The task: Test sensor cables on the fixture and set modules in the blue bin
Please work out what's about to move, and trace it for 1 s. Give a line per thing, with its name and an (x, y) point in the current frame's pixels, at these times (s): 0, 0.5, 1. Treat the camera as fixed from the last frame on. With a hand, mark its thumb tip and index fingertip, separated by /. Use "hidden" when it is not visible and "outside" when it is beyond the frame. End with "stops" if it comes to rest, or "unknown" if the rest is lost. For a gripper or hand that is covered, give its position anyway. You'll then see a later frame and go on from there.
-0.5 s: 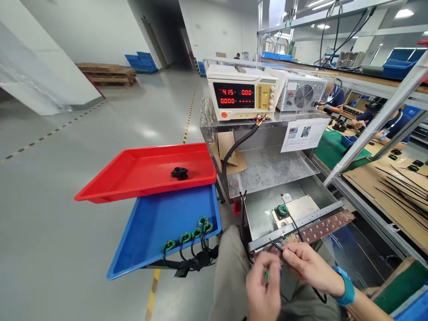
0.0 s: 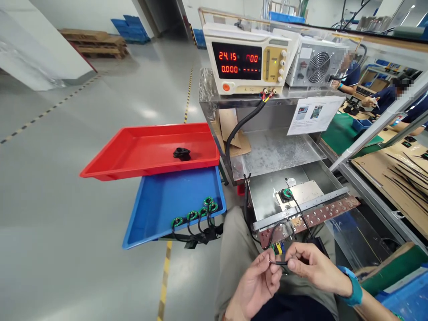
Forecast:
left hand: (270, 258)/(271, 262) (262, 249)/(267, 250) (274, 264)/(278, 253)
right hand: (286, 264)/(286, 266) (282, 256)/(289, 268) (276, 252)/(281, 262)

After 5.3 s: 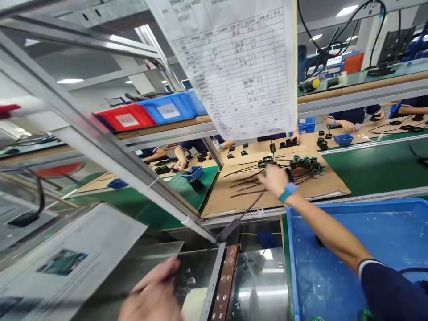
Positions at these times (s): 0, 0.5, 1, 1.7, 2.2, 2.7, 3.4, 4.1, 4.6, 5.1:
bunch of black sensor cables with modules: (289, 170) (282, 171) (280, 171) (275, 163) stops
black sensor cable with module and silver-green head: hidden (330, 251) (330, 251) (330, 251) (330, 251) (330, 251) (315, 240) (369, 220) (371, 238) (373, 253)
left hand: (187, 245)/(190, 242) (252, 194)/(253, 196) (281, 190)/(270, 182) (275, 177)/(268, 173) (277, 173)/(269, 173) (282, 202)/(279, 199) (339, 255)/(330, 234) (373, 260)/(377, 268) (398, 278)/(399, 266) (361, 313)/(355, 287)
right hand: (261, 177)/(268, 176) (319, 174)/(321, 175) (309, 174)/(319, 161) (304, 166)/(315, 157) unknown

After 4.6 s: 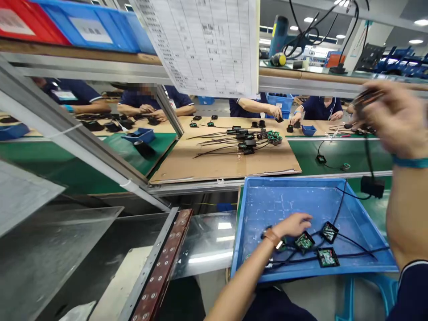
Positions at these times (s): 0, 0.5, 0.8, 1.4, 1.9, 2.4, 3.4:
black sensor cable with module and silver-green head: (297, 200) (297, 212) (297, 218) (297, 218) (290, 216) (298, 210) (298, 210)
black sensor cable with module and green ring head: (328, 233) (328, 233) (315, 223) (305, 177) (295, 190) stops
black sensor cable with module and green ring head: (327, 258) (327, 258) (327, 258) (327, 258) (327, 258) (327, 258) (314, 241)
left hand: (310, 227)/(313, 221) (281, 251)/(282, 236) (279, 219)/(280, 211) (285, 188)/(286, 179) (257, 193)/(256, 191) (273, 260)/(275, 256) (267, 244)/(270, 252)

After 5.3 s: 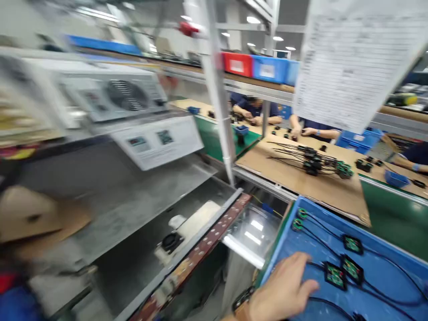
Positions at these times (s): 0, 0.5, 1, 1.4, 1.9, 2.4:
black sensor cable with module and green ring head: hidden outside (120, 312) (113, 307) (130, 313) (197, 288)

